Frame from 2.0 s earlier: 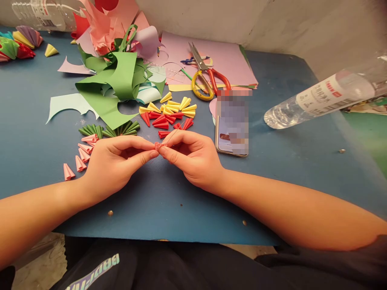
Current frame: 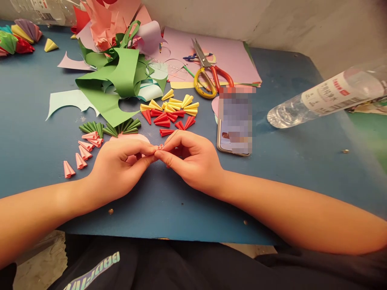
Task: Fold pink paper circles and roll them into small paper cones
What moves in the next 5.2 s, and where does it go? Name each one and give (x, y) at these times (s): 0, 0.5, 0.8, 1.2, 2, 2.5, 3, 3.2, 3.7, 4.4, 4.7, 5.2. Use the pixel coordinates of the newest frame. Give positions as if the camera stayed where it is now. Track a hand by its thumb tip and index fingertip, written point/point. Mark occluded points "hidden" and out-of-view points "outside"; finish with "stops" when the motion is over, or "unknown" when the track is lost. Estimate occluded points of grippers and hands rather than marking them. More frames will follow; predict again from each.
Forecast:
left hand: (158, 155)/(158, 160) (161, 155)/(160, 156) (163, 157)/(163, 158) (160, 155)/(164, 155) (157, 152)/(163, 144) (159, 152)/(161, 143) (161, 156)/(165, 151) (160, 155)/(163, 146) (159, 155)/(161, 154) stops
right hand: (155, 155)/(165, 157) (155, 157)/(161, 155) (156, 160)/(163, 157) (158, 155)/(163, 154) (160, 147)/(167, 141) (157, 146)/(163, 142) (161, 148)/(160, 143) (160, 150)/(159, 143) (162, 150)/(163, 154) (161, 151)/(165, 148) (161, 153)/(159, 151) (163, 152)/(160, 152)

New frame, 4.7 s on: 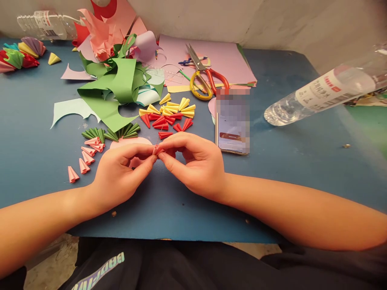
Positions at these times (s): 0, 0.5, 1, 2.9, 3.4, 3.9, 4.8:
small pink paper cone: (157, 150) (157, 151) (158, 151) (85, 145) (79, 146) stops
pink paper circle: (137, 143) (137, 143) (137, 143) (137, 143) (140, 154) (150, 147) (141, 147)
left hand: (157, 160)/(163, 154) (156, 161)/(162, 156) (156, 159)/(162, 155) (82, 143)/(73, 131) (137, 169)/(140, 155) (129, 162)/(137, 157) (131, 158)/(136, 158)
right hand: (160, 155)/(158, 154) (161, 154)/(159, 155) (158, 157)/(160, 149) (160, 154)/(156, 148) (150, 166)/(148, 156) (152, 161)/(154, 146) (154, 164)/(152, 164)

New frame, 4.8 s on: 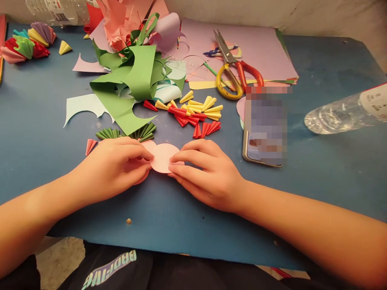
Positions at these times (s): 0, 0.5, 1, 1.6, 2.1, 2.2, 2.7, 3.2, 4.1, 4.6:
pink paper circle: (166, 158) (171, 171) (172, 169) (173, 165) stops
left hand: (148, 164)/(153, 163) (158, 192)/(169, 178) (158, 195)/(159, 184) (156, 194)/(168, 177) (157, 193)/(168, 177) (157, 193)/(168, 176) (157, 193)/(168, 176) (157, 192)/(168, 175) (160, 196)/(169, 173) (158, 199)/(170, 179)
right hand: (174, 172)/(171, 172) (180, 179)/(176, 178) (185, 185)/(180, 186) (182, 185)/(178, 182) (182, 184)/(176, 182) (182, 182)/(178, 182) (182, 182)/(178, 183) (181, 181)/(175, 179) stops

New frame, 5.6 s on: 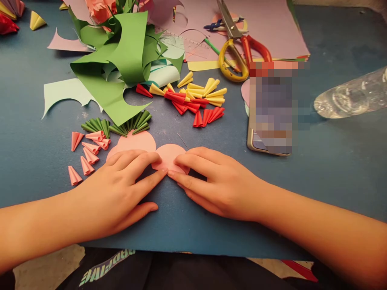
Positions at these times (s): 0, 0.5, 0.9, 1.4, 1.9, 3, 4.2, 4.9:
pink paper circle: (171, 158) (171, 157) (172, 161) (172, 164) (172, 171) (174, 175) (175, 176) (175, 179)
left hand: (153, 197)/(167, 171) (152, 194)/(165, 172) (150, 192)/(159, 175) (149, 188)/(164, 173) (149, 194)/(161, 185) (150, 191)/(160, 188) (148, 194)/(167, 188) (149, 196)/(167, 189)
right hand: (181, 183)/(171, 175) (182, 183)/(179, 181) unknown

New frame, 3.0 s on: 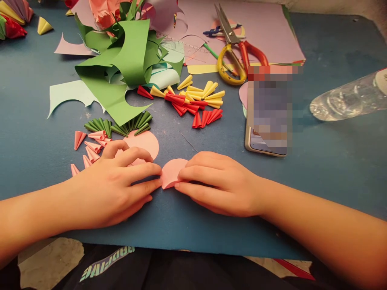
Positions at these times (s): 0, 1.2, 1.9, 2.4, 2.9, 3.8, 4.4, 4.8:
pink paper circle: (174, 173) (174, 174) (174, 177) (173, 177) (174, 176) (174, 178) (181, 178) (176, 178)
left hand: (149, 189)/(159, 186) (148, 192)/(167, 186) (149, 193)/(167, 187) (148, 193)/(169, 187) (149, 195)/(168, 185) (155, 201)/(165, 183) (155, 202)/(165, 185) (150, 194)/(163, 187)
right hand: (184, 187)/(177, 186) (182, 185)/(175, 181) (176, 188)/(180, 184) (177, 186)/(177, 182) (178, 185)/(175, 178) (178, 192)/(173, 187) (189, 190)/(210, 191) (188, 189)/(197, 185)

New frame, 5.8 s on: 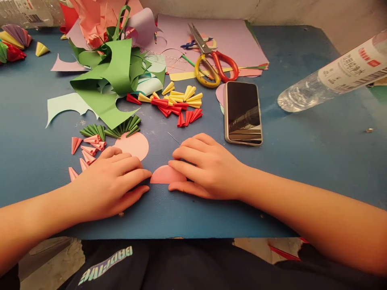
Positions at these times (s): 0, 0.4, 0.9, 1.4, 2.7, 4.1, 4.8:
pink paper circle: (167, 175) (160, 181) (158, 180) (137, 160) (145, 157) (142, 157) (138, 153)
left hand: (143, 184)/(149, 179) (145, 186)/(157, 176) (147, 190)/(153, 177) (133, 167)/(131, 169) (142, 162)/(140, 159) (141, 161)/(144, 159) (139, 157)/(133, 139)
right hand: (169, 187)/(172, 165) (169, 181)/(165, 171) (168, 176)/(169, 177) (146, 150)/(151, 142) (134, 173)/(138, 160) (140, 168)/(131, 159) (138, 164)/(141, 148)

